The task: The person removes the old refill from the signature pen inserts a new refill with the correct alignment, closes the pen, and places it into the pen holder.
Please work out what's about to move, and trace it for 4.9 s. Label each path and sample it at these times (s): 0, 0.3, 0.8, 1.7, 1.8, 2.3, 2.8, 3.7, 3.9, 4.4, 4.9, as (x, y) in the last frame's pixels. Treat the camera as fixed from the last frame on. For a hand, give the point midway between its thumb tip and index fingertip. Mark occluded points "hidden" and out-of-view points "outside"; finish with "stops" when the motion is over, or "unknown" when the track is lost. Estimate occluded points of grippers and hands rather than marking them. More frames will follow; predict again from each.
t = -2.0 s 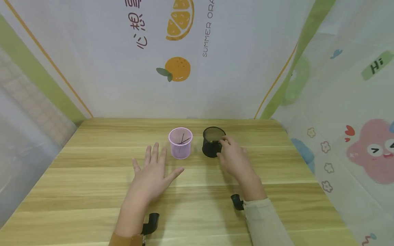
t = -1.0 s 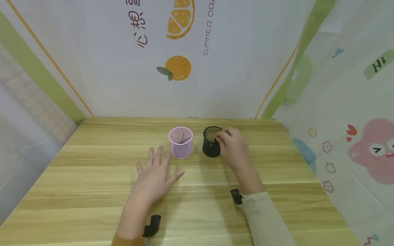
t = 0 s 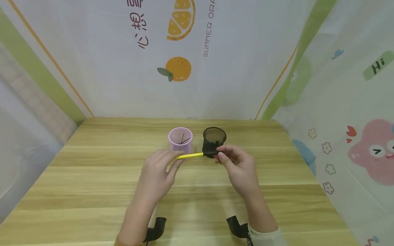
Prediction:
yellow pen barrel: (190, 156) (189, 161) (191, 164) (187, 165) (187, 165) (188, 164) (191, 167) (191, 166) (190, 167) (187, 167) (185, 168)
black pen grip section: (211, 153) (210, 159) (213, 162) (208, 164) (208, 164) (208, 164) (212, 168) (211, 167) (209, 166) (209, 166) (207, 169)
left hand: (180, 158) (181, 163) (185, 167) (177, 170) (174, 171) (175, 169) (181, 169) (182, 169) (179, 171) stops
right hand: (215, 154) (212, 159) (215, 165) (210, 167) (209, 167) (208, 166) (212, 166) (213, 168) (211, 167) (205, 165) (208, 168)

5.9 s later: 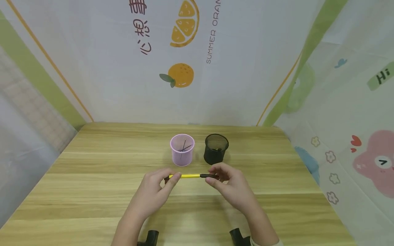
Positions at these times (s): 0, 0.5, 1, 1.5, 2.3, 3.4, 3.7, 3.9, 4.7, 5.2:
yellow pen barrel: (186, 176) (190, 177) (195, 179) (192, 178) (192, 185) (169, 194) (166, 199) (165, 197) (164, 201) (170, 204)
black pen grip section: (209, 176) (211, 179) (216, 182) (217, 182) (216, 186) (224, 185) (224, 185) (224, 186) (223, 188) (221, 189)
left hand: (177, 179) (182, 180) (187, 182) (185, 180) (189, 188) (165, 197) (162, 203) (161, 201) (160, 202) (172, 193)
right hand: (204, 177) (209, 179) (209, 184) (205, 183) (205, 188) (211, 187) (211, 187) (211, 188) (210, 189) (208, 190)

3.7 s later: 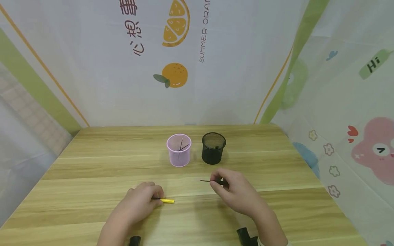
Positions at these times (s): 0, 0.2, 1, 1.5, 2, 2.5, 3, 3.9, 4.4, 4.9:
black pen grip section: (221, 182) (221, 183) (221, 185) (219, 186) (211, 186) (210, 185) (219, 180) (229, 180) stops
thin black pen refill: (205, 181) (205, 182) (205, 183) (203, 184) (196, 185) (199, 185) (198, 179) (201, 170) (204, 172) (204, 173)
left hand: (159, 204) (158, 202) (157, 203) (169, 193) (193, 185) (194, 187) (183, 180) (185, 175) (190, 171) (190, 170)
right hand: (208, 185) (208, 186) (208, 187) (206, 188) (199, 189) (198, 188) (207, 184) (215, 181) stops

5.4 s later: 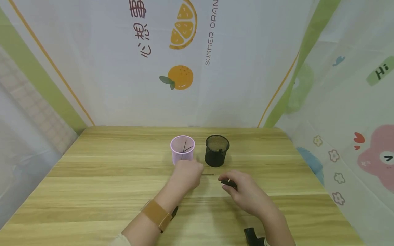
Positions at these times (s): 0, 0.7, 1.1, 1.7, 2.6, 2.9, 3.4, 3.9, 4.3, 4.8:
thin black pen refill: (184, 147) hidden hidden hidden hidden hidden hidden (184, 123) (194, 149) (207, 180)
left hand: (193, 177) (186, 142) (180, 146) (182, 146) (182, 147) (182, 147) (182, 146) (180, 131) (189, 154) (202, 181)

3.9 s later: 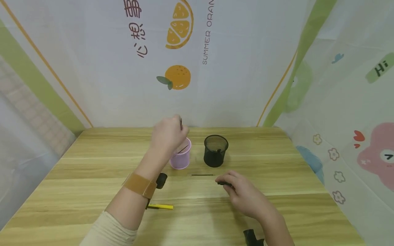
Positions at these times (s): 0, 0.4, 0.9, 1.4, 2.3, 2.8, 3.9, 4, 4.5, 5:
yellow pen barrel: (160, 206) (160, 206) (160, 206) (160, 206) (160, 206) (160, 206) (165, 208) (164, 211) (173, 181) (181, 173)
black pen grip section: (225, 183) (226, 181) (222, 181) (218, 184) (206, 180) (209, 177) (216, 176) stops
thin black pen refill: (181, 124) (191, 149) (204, 181) (205, 184) (198, 179) (196, 176) (204, 174) (203, 174) (203, 178) (203, 174)
left hand: (177, 132) (186, 155) (199, 182) (200, 186) (201, 182) (192, 172) (163, 213) (161, 214) (173, 186) (182, 175)
right hand: (217, 185) (217, 182) (214, 184) (211, 186) (199, 182) (201, 178) (209, 177) stops

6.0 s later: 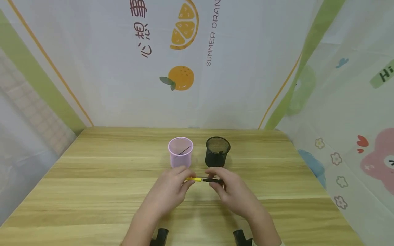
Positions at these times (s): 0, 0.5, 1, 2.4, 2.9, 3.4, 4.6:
black pen grip section: (212, 180) (211, 180) (209, 178) (208, 177) (208, 176) stops
right hand: (204, 180) (205, 182) (207, 180) (211, 179) (212, 178) (212, 179) (210, 175)

